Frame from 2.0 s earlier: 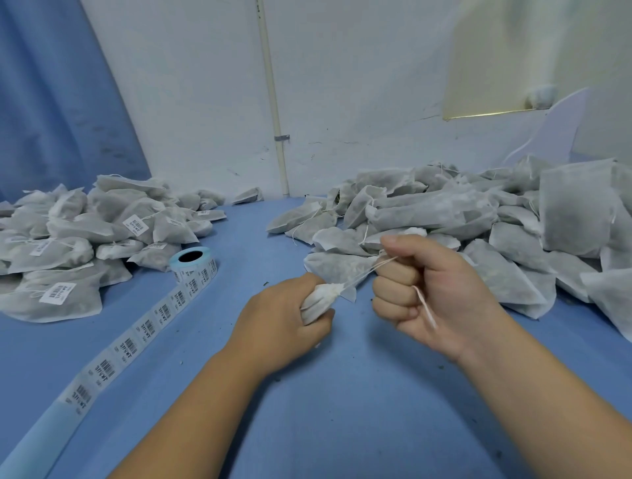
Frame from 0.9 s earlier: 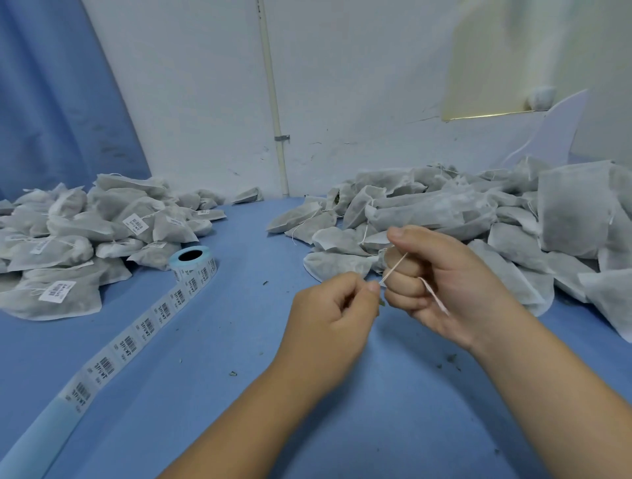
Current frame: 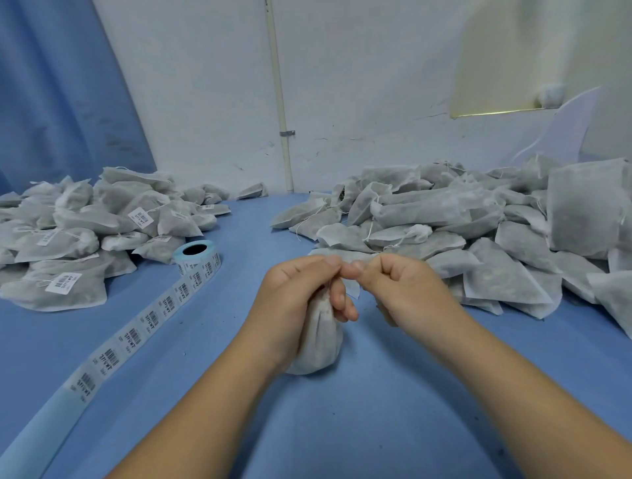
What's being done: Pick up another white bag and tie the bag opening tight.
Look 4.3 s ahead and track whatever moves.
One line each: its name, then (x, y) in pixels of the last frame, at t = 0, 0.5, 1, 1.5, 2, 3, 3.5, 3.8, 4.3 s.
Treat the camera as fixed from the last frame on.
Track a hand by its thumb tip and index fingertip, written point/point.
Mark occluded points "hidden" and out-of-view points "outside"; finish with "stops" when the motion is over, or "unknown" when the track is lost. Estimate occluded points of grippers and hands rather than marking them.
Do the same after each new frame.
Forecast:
white drawstring bag: (319, 341) (317, 341) (317, 346) (317, 352) (315, 361) (308, 367) (304, 362) stops
left hand: (339, 262)/(357, 280) (337, 261)/(361, 260) (374, 297)/(375, 326) (343, 280)/(354, 303) (353, 295)/(359, 324) (352, 303)/(350, 330) (360, 308)/(362, 326) (362, 307)/(365, 319) (362, 293)/(360, 309)
right hand: (349, 261)/(368, 286) (348, 272)/(364, 289) (371, 280)/(369, 285) (367, 266)/(364, 262) (362, 301)/(357, 303) (357, 312)/(353, 314) (362, 321)/(357, 322) (370, 316)/(364, 320) (361, 297)/(365, 302)

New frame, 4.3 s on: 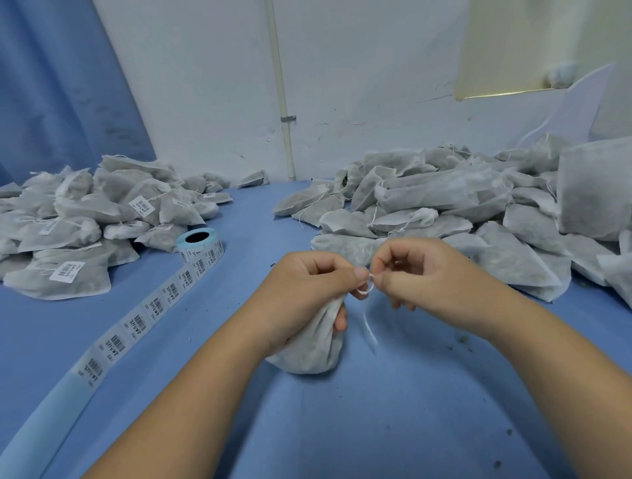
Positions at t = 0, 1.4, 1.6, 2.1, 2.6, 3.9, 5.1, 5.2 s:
left hand: (369, 276)/(367, 292) (363, 263)/(357, 291) (364, 267)/(357, 292) (364, 265)/(356, 294) (368, 270)/(359, 295) (377, 291)/(373, 293) (369, 276)/(366, 288) (371, 280)/(366, 290)
right hand: (367, 280)/(372, 285) (367, 272)/(357, 276) (365, 279)/(364, 287) (370, 273)/(362, 271) (365, 278)/(363, 285) stops

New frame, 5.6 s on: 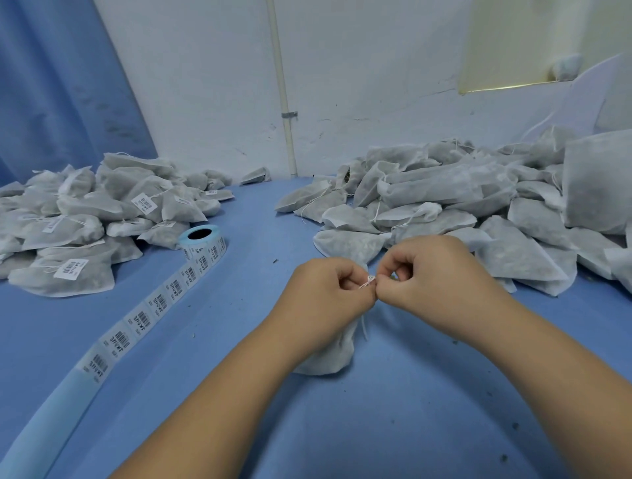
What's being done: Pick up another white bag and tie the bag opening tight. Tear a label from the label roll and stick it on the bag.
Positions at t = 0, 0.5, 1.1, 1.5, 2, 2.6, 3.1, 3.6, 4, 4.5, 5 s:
white drawstring bag: (331, 353) (309, 334) (341, 329) (340, 285) (341, 272) (325, 265) (240, 248) outside (14, 396) (26, 402) (45, 409)
left hand: (377, 287)/(376, 296) (348, 262)/(344, 277) (362, 337)/(370, 318) (333, 264)/(331, 284) (331, 247)/(361, 244) (344, 257)/(363, 256) (258, 237)/(254, 235) outside/(7, 351) outside/(51, 376) (20, 384)/(76, 374) (29, 397)/(84, 386)
right hand: (373, 280)/(383, 287) (406, 256)/(416, 267) (436, 229)/(438, 239) (403, 238)/(404, 245) (374, 276)/(373, 275) (355, 281)/(335, 265) (318, 311)/(300, 305) (112, 350)/(107, 359) (77, 373)/(98, 355) (103, 372)/(98, 366) (108, 369)/(94, 378)

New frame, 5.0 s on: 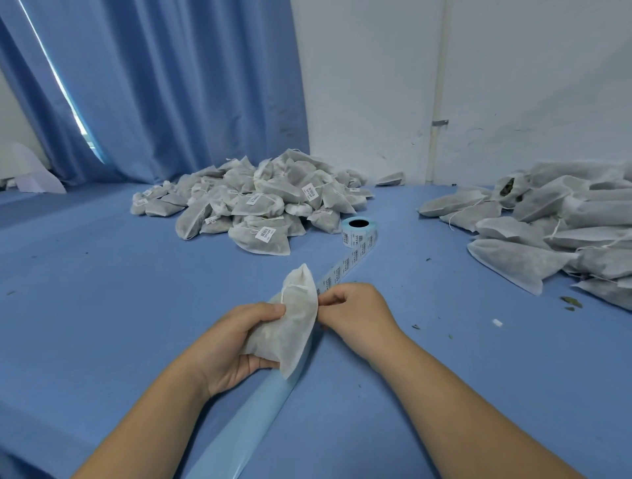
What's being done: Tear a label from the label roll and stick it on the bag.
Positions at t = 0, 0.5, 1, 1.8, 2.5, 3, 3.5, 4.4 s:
white drawstring bag: (288, 324) (290, 324) (292, 325) (284, 319) (286, 320) (280, 305) (368, 323) (378, 261)
blue label roll with trailing strip: (359, 232) (359, 231) (358, 232) (358, 232) (358, 231) (364, 230) (372, 230) (400, 229)
white barcode label: hidden hidden hidden hidden (320, 304) (380, 291) (405, 307) (482, 281)
left hand: (285, 312)/(306, 317) (285, 313)/(306, 312) (288, 315)/(306, 316) (282, 308)/(302, 312) (280, 313)/(300, 307) (273, 295)/(287, 305) (366, 311)/(366, 318) (371, 253)/(383, 261)
right hand: (315, 311)/(311, 314) (316, 309)/(328, 317) (317, 310)/(332, 320) (307, 308)/(323, 324) (331, 307)/(328, 318) (392, 291)/(394, 300) (415, 310)/(411, 320) (510, 283)/(502, 293)

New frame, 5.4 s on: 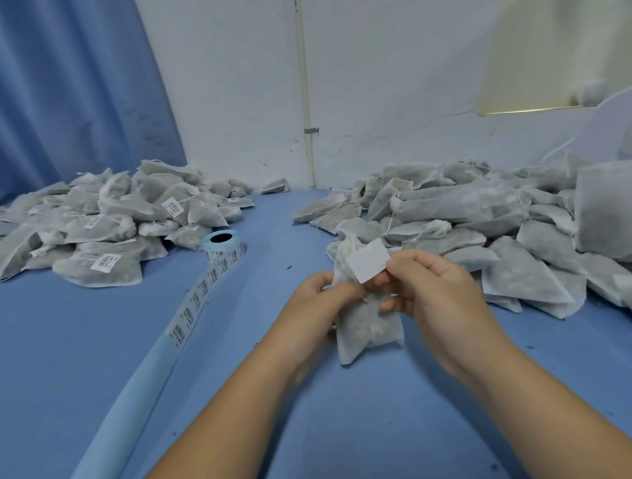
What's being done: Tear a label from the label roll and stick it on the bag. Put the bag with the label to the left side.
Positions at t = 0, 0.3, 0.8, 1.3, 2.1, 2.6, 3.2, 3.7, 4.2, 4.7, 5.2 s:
white drawstring bag: (363, 311) (368, 313) (365, 311) (365, 305) (347, 295) (377, 318) (373, 316) (334, 304) (232, 266) (148, 182) (170, 164)
white barcode label: (368, 260) (379, 255) (380, 257) (369, 269) (354, 286) (372, 302) (367, 289) (331, 277) (191, 236) (98, 147) hidden
left hand: (370, 294)/(364, 284) (365, 276)/(369, 279) (352, 282)/(350, 279) (348, 288)/(349, 280) (347, 275)/(360, 280) (370, 294)/(376, 284) (357, 280)/(374, 278) (319, 261)/(329, 271) (193, 279)/(208, 287) (110, 184)/(110, 189) (191, 205)/(195, 208)
right hand: (384, 265)/(375, 273) (391, 261)/(386, 270) (396, 262)/(389, 271) (390, 277)/(389, 286) (364, 306)/(356, 298) (361, 280)/(363, 283) (373, 272)/(365, 289) (323, 301)/(322, 295) (201, 273)/(188, 280) (162, 254)/(161, 257) (217, 249)/(213, 256)

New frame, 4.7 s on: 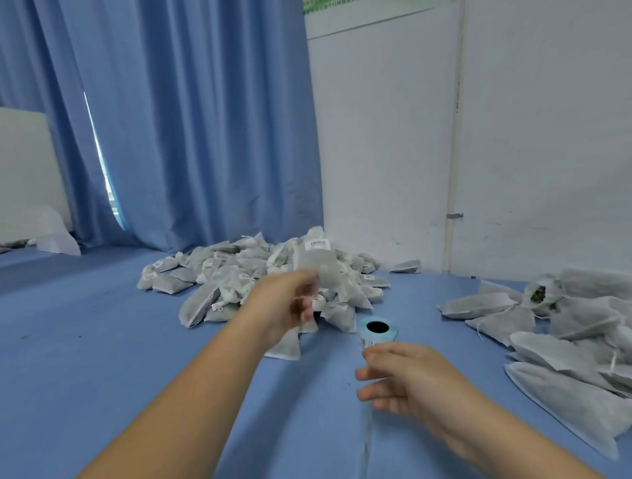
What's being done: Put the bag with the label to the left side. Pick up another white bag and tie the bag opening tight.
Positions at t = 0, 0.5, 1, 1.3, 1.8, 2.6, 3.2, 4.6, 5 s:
white drawstring bag: (317, 262) (331, 245) stops
white drawstring bag: (571, 402) (571, 402) (571, 402) (571, 402) (547, 384) outside outside outside outside
left hand: (319, 276)/(318, 281) (376, 301)/(379, 304) (512, 399)/(526, 397) (501, 405)/(520, 403) (506, 410)/(526, 405) outside outside outside (576, 402)/(593, 441)
right hand: (364, 359)/(359, 359) (418, 363)/(412, 370) (555, 448)/(547, 455) (602, 409)/(591, 397) (576, 406)/(578, 378) outside outside outside outside

